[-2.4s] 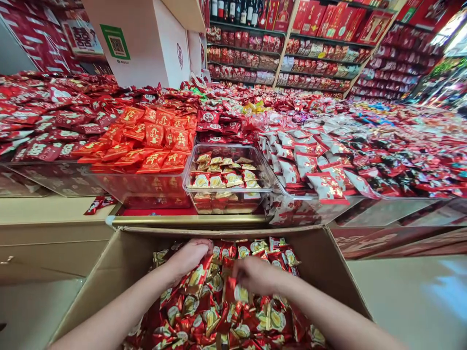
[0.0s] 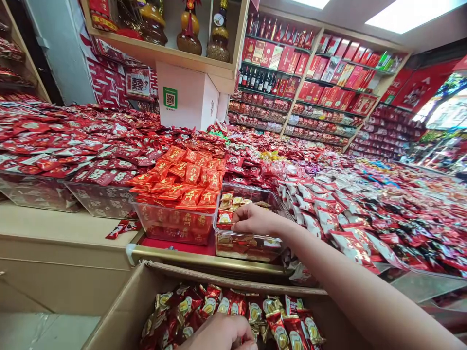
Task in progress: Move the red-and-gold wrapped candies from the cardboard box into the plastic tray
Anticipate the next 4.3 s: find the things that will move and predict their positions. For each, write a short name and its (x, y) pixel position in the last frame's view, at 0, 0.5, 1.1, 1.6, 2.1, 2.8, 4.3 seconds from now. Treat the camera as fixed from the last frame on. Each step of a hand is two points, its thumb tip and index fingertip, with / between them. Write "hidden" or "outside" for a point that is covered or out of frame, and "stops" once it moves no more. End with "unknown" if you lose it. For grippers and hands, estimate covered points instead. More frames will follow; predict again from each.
red-and-gold wrapped candy: hidden hidden hidden hidden (243, 332) (257, 325) (243, 222)
left hand: (254, 345)/outside (251, 340)/(252, 349) (252, 344)/outside (251, 326)/(247, 344) (245, 295)/(247, 296) outside/(259, 327) (251, 325)/(255, 330)
right hand: (235, 230)/(238, 231) (228, 226)/(237, 233) (235, 229)/(235, 236) (236, 221)/(237, 224) (240, 333)/(254, 346) (260, 319)/(269, 337) (252, 230)/(254, 234)

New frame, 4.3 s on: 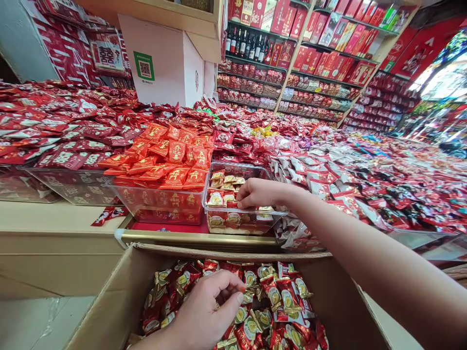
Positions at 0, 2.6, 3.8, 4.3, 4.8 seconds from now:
red-and-gold wrapped candy: hidden (253, 313) (266, 256) (269, 177) (277, 177)
left hand: (242, 292)/(246, 295) (244, 315)/(246, 293) (240, 281)/(254, 262) (251, 202)/(253, 203) (251, 204)/(253, 208)
right hand: (241, 207)/(243, 210) (264, 315)/(265, 315) (280, 259)/(270, 257) (278, 182)/(272, 179) (292, 180)/(283, 179)

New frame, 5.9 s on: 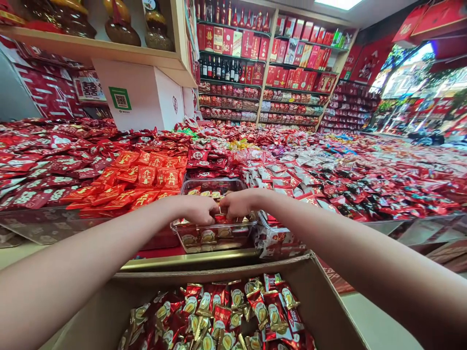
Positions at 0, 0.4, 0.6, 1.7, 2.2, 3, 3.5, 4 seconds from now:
left hand: (210, 221)/(213, 225) (221, 218)/(214, 221) (222, 220)/(214, 222) (220, 221)/(214, 223) (217, 223)/(214, 224) (210, 222)/(216, 218) (212, 220)/(219, 215) (214, 217)/(219, 212)

